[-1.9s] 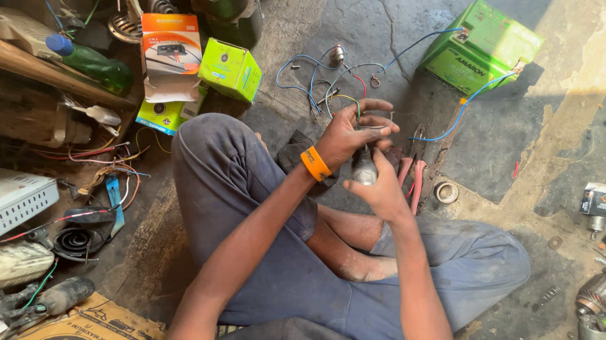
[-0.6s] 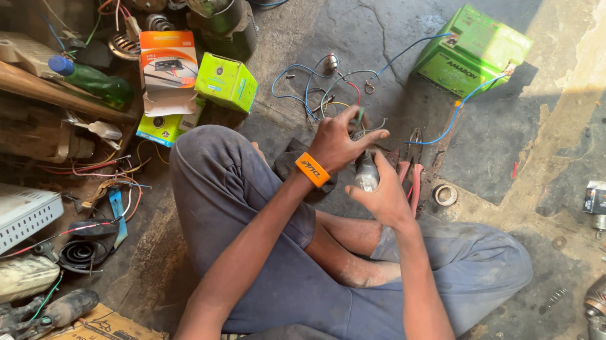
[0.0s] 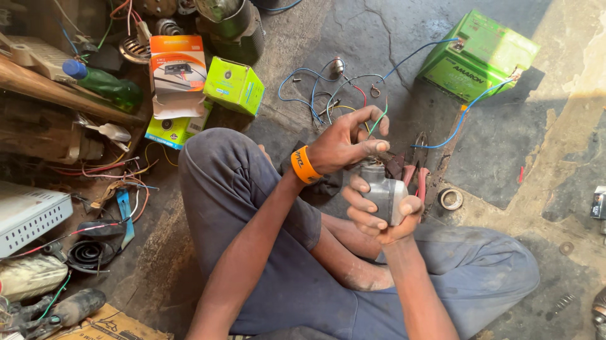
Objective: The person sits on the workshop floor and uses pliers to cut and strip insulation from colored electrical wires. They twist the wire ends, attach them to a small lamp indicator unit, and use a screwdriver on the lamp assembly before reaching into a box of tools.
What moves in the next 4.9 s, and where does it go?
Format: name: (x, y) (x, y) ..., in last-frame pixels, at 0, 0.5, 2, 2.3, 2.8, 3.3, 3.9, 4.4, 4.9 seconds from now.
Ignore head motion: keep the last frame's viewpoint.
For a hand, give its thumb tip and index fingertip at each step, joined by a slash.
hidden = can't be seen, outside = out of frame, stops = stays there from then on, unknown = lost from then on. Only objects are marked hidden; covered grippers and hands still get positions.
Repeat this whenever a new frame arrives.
black indicator lamp with clear lens: (383, 196) (389, 185) (368, 173) (365, 171) (368, 172) (372, 175) (372, 173) (373, 174) (373, 168)
left hand: (385, 149)/(379, 137) (388, 150)/(406, 141) (377, 137)/(351, 126) (377, 131)/(351, 119) (342, 97)/(325, 65) (340, 110)/(335, 96) (345, 111)/(341, 124) (341, 106)/(334, 113) (326, 93)/(326, 96)
right hand: (408, 208)/(369, 189) (407, 199)/(372, 180) (360, 184)/(370, 147) (355, 184)/(366, 146) (354, 197)/(355, 155) (358, 198)/(357, 159) (358, 195)/(359, 155) (359, 196)/(361, 154) (360, 188)/(373, 150)

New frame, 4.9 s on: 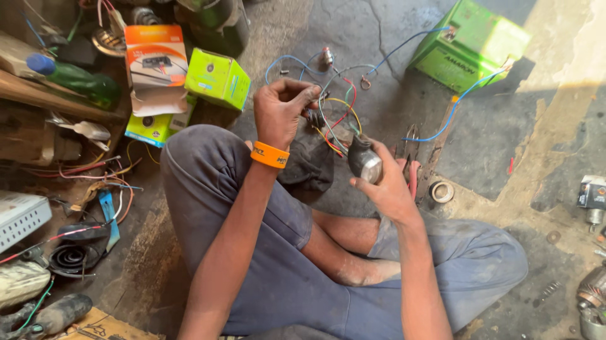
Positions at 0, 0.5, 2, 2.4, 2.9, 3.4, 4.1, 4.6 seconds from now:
black indicator lamp with clear lens: (365, 161) (374, 143) (356, 165) (369, 154) (369, 164) (380, 153) (385, 155) (379, 148)
left hand: (315, 86)/(315, 88) (337, 94)/(337, 96) (351, 184)/(365, 141) (366, 146)/(362, 150) (370, 140)/(349, 164) (369, 147)/(364, 155) (364, 159)/(372, 139) (372, 167)/(380, 127)
right hand: (351, 182)/(363, 143) (390, 141)/(372, 134) (372, 150)/(366, 146) (396, 158)/(375, 159) (392, 158)/(373, 167) (387, 163)/(380, 152) (378, 170)/(392, 140) (389, 167)/(397, 158)

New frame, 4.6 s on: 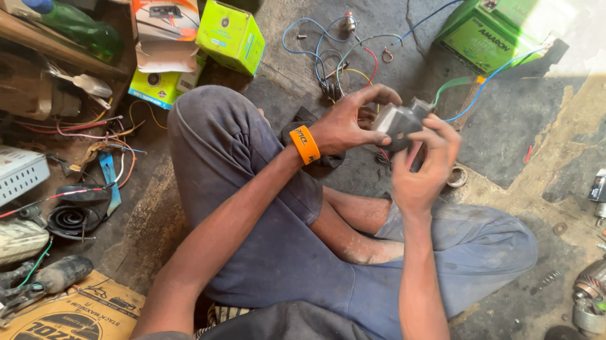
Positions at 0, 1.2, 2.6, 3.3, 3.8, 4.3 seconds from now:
left hand: (389, 145)/(401, 103) (386, 136)/(401, 115) (389, 137)/(400, 99) (387, 137)/(389, 116) (383, 139)/(384, 124) (384, 133)/(393, 114)
right hand: (406, 147)/(417, 137) (427, 138)/(404, 120) (411, 145)/(425, 108) (395, 148)/(414, 113) (389, 148)/(405, 114) (400, 143)/(414, 111)

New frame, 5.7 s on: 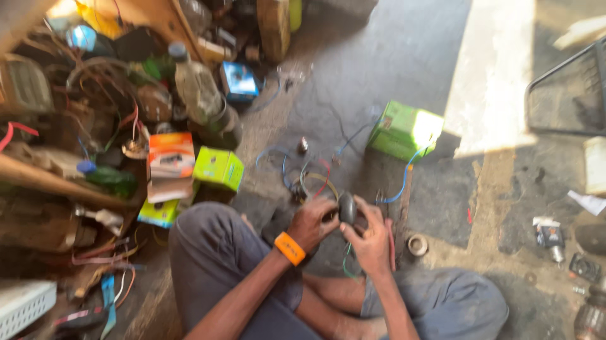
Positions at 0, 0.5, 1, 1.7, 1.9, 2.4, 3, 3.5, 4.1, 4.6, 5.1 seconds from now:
black indicator lamp with clear lens: (347, 210) (334, 208) (323, 206) (327, 216) (315, 220) (324, 228) (354, 203) (321, 239) (393, 222) (354, 244) (336, 231)
strip of black tape: hidden hidden hidden hidden hidden (331, 203) (339, 192) (282, 195) (369, 210) (329, 208) (341, 222)
left hand: (339, 219)/(337, 211) (342, 214)/(341, 207) (343, 216)/(339, 208) (347, 217)/(340, 210) (337, 203)/(333, 202) (335, 202)/(327, 200) (303, 177)/(301, 181) (226, 152)/(225, 158) (345, 213)/(351, 191) (307, 185)/(306, 178) (355, 224)/(361, 214)
right hand: (342, 227)/(355, 197) (357, 226)/(361, 199) (347, 230)/(356, 198) (353, 228)/(352, 209) (354, 235)/(348, 217) (343, 247)/(340, 227) (383, 213)/(382, 204) (334, 262)/(343, 244) (423, 236)/(414, 218) (399, 263)/(375, 226) (378, 248)/(367, 227)

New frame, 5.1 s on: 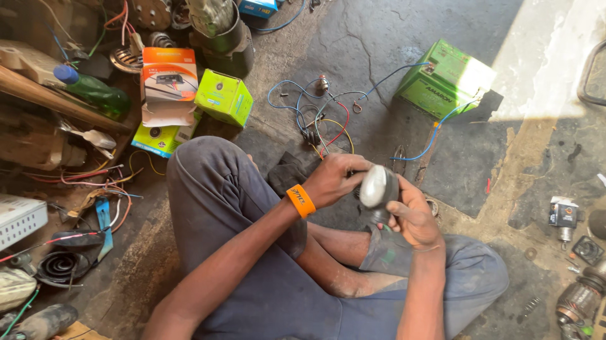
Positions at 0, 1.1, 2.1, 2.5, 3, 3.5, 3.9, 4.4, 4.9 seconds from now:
black indicator lamp with clear lens: (378, 189) (348, 243) (330, 203) stops
strip of black tape: (354, 173) (210, 51) (368, 182) (426, 175) (370, 175) hidden hidden hidden hidden
left hand: (369, 177)/(377, 167) (181, 58)/(189, 50) (362, 181)/(373, 183) (368, 164)/(365, 170) (372, 166)/(375, 168) (381, 174)/(373, 183) (346, 139)/(365, 151) (342, 120)/(370, 137) (347, 130)/(373, 151)
right hand: (389, 204)/(379, 182) (366, 253)/(360, 225) (362, 192)/(360, 182) (422, 181)/(417, 169) (366, 193)/(371, 177) (367, 190)/(367, 168) (349, 186)/(355, 159) (346, 177)/(358, 151) (362, 186)/(359, 168)

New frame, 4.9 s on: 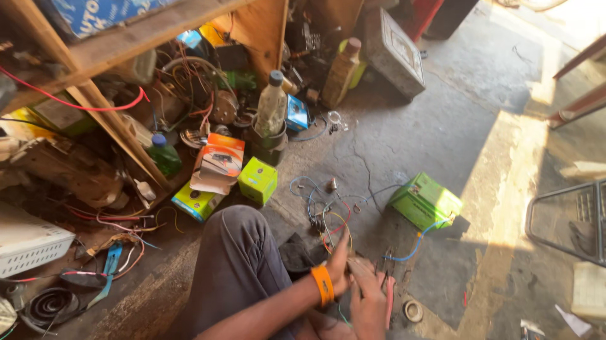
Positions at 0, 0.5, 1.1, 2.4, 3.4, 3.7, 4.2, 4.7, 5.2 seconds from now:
left hand: (345, 230)/(364, 253) (374, 241)/(376, 251) (358, 258)/(358, 258) (343, 278)/(346, 275) outside outside outside outside outside
right hand: (354, 284)/(353, 266) (543, 228)/(552, 213) (438, 281)/(427, 295) (368, 283)/(361, 284) (306, 281)/(310, 281) (310, 285)/(313, 284) (316, 275)/(320, 274) (307, 274)/(311, 274) (297, 281)/(301, 281)

